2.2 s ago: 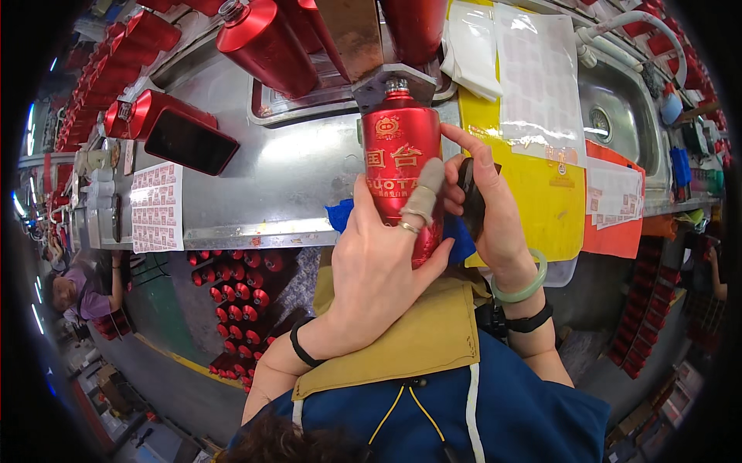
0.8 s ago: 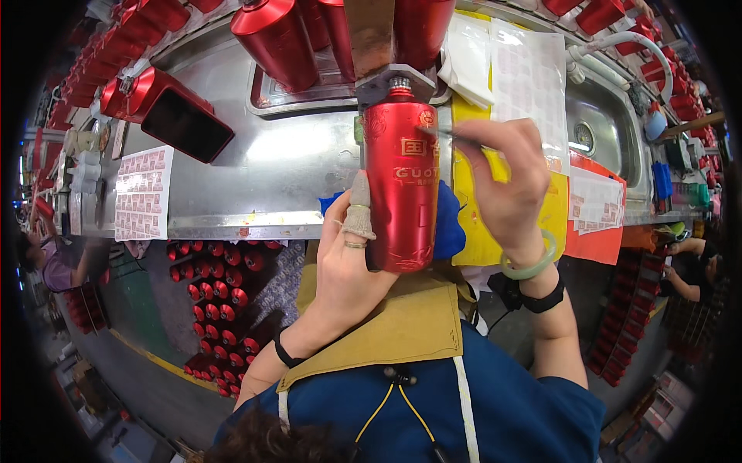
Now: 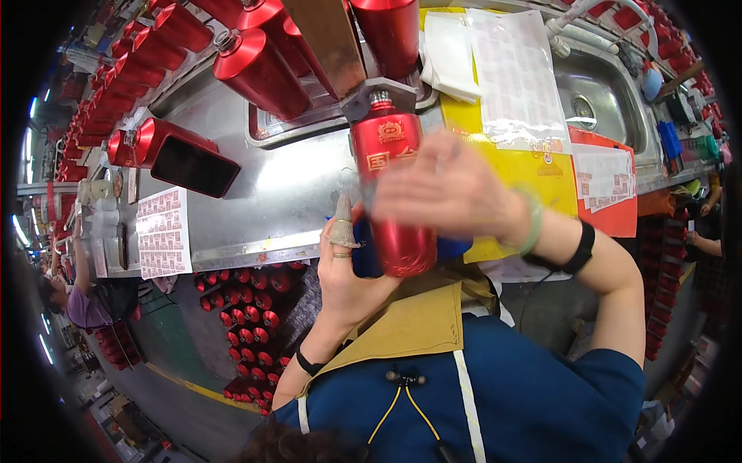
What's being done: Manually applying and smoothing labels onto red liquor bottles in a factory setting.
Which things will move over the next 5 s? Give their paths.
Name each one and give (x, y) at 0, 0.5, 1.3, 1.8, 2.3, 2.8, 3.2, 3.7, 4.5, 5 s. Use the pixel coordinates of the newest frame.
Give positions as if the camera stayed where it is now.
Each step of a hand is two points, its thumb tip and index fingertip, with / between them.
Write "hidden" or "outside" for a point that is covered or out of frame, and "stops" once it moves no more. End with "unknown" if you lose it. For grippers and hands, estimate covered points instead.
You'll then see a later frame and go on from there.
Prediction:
dark handheld scraper: hidden hidden (364, 135) (402, 88) (481, 152) (476, 166) (472, 168) (409, 118) (412, 127) hidden
left hand: (406, 260)/(352, 201) (393, 261)/(368, 210) (404, 268)/(359, 210) (398, 264)/(340, 195) (437, 242)/(393, 186) (427, 226)/(408, 169) (436, 203)/(382, 176) (434, 267)/(373, 192) (415, 256)/(371, 189) (399, 256)/(354, 186)
right hand: (404, 202)/(385, 207) (404, 207)/(385, 202) (382, 134)/(366, 120) (404, 99)/(399, 77) (483, 145)/(490, 128) (482, 154)/(483, 139) (475, 156)/(477, 140) (424, 114)/(403, 90) (433, 130)/(414, 116) (568, 152)/(578, 144)

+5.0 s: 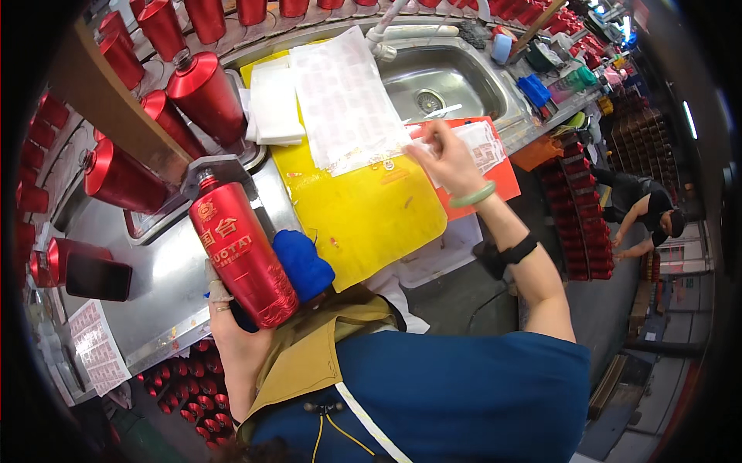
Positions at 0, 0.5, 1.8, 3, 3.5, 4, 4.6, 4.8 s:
dark handheld scraper: hidden hidden (457, 170) hidden hidden (298, 227) (314, 244) (304, 254)
small square gold label: hidden hidden hidden hidden hidden (264, 256) (266, 262) (261, 277)
small sheet of square labels: (478, 147) (457, 157) (458, 152) (450, 147) (431, 150) stops
left hand: (279, 306)/(215, 258) (273, 303)/(214, 258) (275, 304)/(219, 258) (274, 304)/(216, 261) (282, 297)/(244, 262) (277, 300)/(216, 254) (267, 273)/(216, 239) (264, 288)/(216, 254)
right hand: (409, 151)/(418, 138) (487, 177)/(472, 155) (456, 168)/(441, 161) (419, 125)/(416, 101) (414, 98)/(413, 96) (294, 278)/(278, 282) (284, 247)/(287, 239) (271, 261)/(283, 248)

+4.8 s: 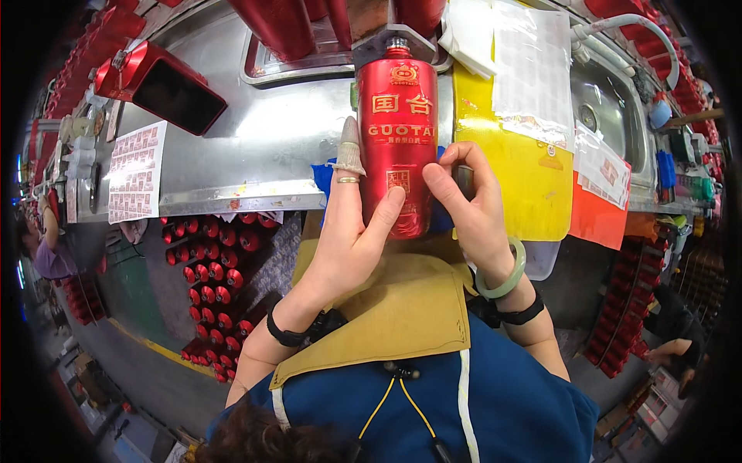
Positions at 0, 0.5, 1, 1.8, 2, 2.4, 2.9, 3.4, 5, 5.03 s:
dark handheld scraper: (463, 183) (460, 180) (461, 180) (462, 183) (463, 182) (462, 183) (461, 184) (461, 181) (402, 173) (430, 162)
left hand: (397, 194)/(356, 131) (400, 197)/(357, 122) (411, 204)/(358, 122) (411, 204)/(361, 124) (400, 194)/(355, 124) (392, 187)/(355, 126) unknown
right hand: (424, 170)/(440, 165) (409, 172)/(434, 164) (411, 171)/(435, 163) (408, 185)/(435, 165) (412, 183)/(436, 162) (412, 180)/(433, 163) (407, 184)/(433, 164) (408, 178)/(433, 165) (443, 191)/(428, 174) (438, 210)/(424, 195)

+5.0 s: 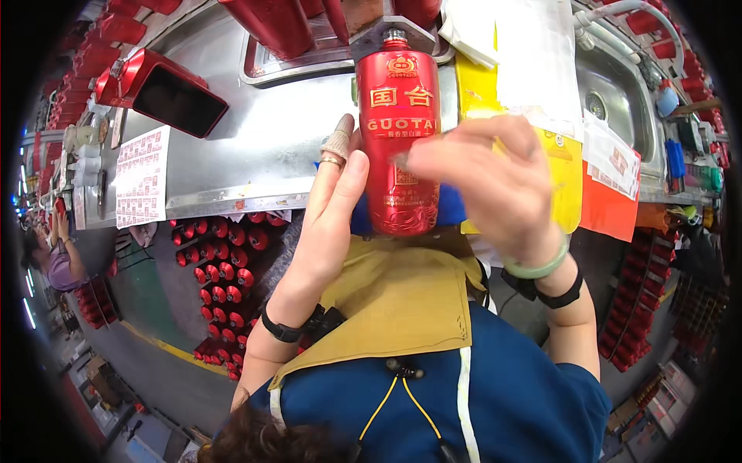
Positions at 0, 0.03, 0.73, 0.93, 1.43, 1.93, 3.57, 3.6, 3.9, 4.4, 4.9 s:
dark handheld scraper: (402, 161) (432, 149) (437, 164) (486, 147) (477, 147) (473, 152) (406, 150) (409, 135) (382, 169) (424, 207) (499, 145)
left hand: (358, 155)/(349, 121) (355, 152)/(351, 118) (358, 169)/(346, 122) (420, 239)/(382, 156) (400, 216)/(389, 173) (398, 217)/(374, 178) (394, 216)/(351, 163) (393, 216)/(347, 163) (395, 217)/(360, 169) (382, 215)/(361, 169) (385, 212)/(397, 166)
right hand: (446, 178)/(429, 160) (442, 198)/(426, 183) (438, 160)/(440, 138) (487, 129)/(493, 112) (477, 138)/(489, 117) (471, 143)/(480, 127) (431, 174)/(412, 153) (436, 149)/(417, 127) (425, 174)/(402, 155) (449, 229)/(427, 221) (488, 151)/(503, 133)

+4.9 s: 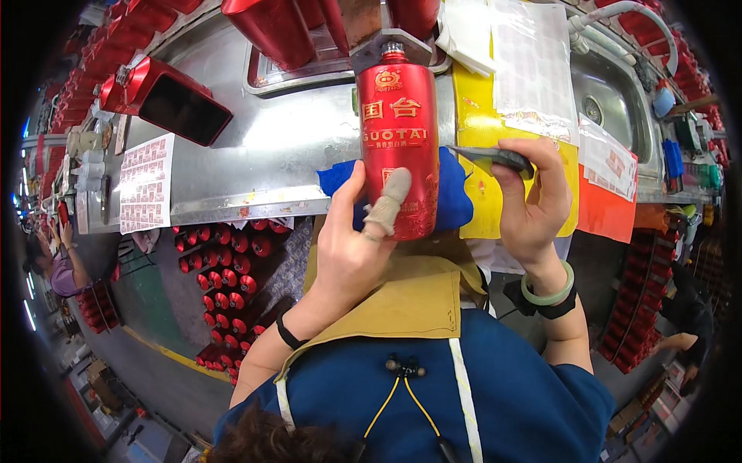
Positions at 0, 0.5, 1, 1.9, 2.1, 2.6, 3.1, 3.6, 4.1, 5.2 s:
red liquor bottle with gold lettering: (399, 145) (400, 145) (405, 144) (403, 144) (403, 145) (428, 139) (289, 316) (265, 309) (263, 304) hidden
dark handheld scraper: (495, 157) hidden hidden (516, 134) (482, 200) (433, 189) (392, 181) (359, 175) (363, 178) (476, 175)
left hand: (387, 223)/(397, 179) (393, 226)/(373, 183) (405, 231)/(347, 175) (427, 219)/(393, 132) (418, 208)/(380, 139) (364, 70)/(392, 75) (220, 265)/(215, 233) (261, 314)/(259, 312) (262, 306)/(258, 302) (308, 16)/(255, 17)
right hand: (485, 163)/(499, 146) (413, 171)/(391, 167) (415, 245)/(393, 232) (482, 141)/(494, 107) (428, 248)/(469, 149) (437, 232)/(450, 140) (383, 246)/(354, 175) (366, 184)/(337, 153) (367, 184)/(341, 157) (444, 179)/(449, 162)

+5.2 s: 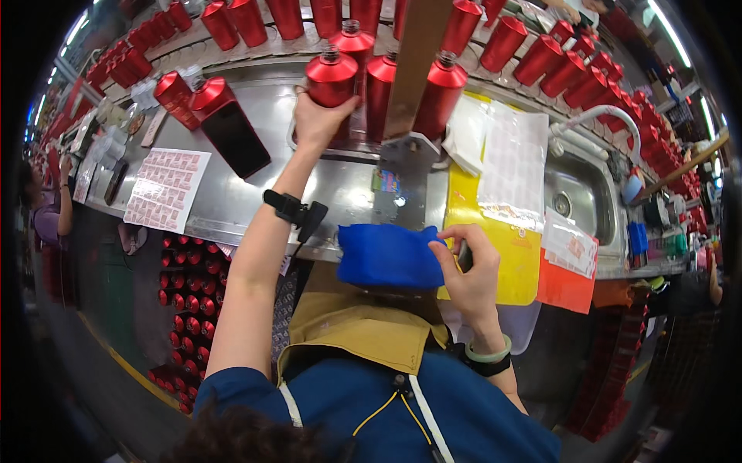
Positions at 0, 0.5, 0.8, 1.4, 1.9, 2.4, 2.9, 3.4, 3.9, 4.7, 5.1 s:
plain red liquor bottle: (330, 95) (404, 215) (419, 223) (407, 217) (406, 217) (405, 218) (404, 218) (405, 219) (403, 219) stops
dark handheld scraper: (459, 248) (492, 229) (508, 220) (532, 205) (547, 181) (560, 158) (571, 138) (570, 126) hidden hidden hidden
translucent white cover sheet: (512, 162) (512, 162) (512, 162) (512, 162) (516, 163) (517, 164) (534, 140) (545, 101) (479, 142) stops
left hand: (359, 100)/(317, 82) (384, 178)/(403, 180) (395, 189)/(416, 195) (422, 249)/(391, 182) unknown
right hand: (435, 248)/(441, 236) (398, 287)/(442, 207) (408, 287)/(454, 216) (527, 205)/(530, 198) (509, 210)/(510, 210) (507, 210)/(509, 210) (558, 139)/(562, 132) (567, 122)/(567, 110) (515, 153)/(510, 145) (531, 185)/(540, 189) (553, 198)/(559, 197)

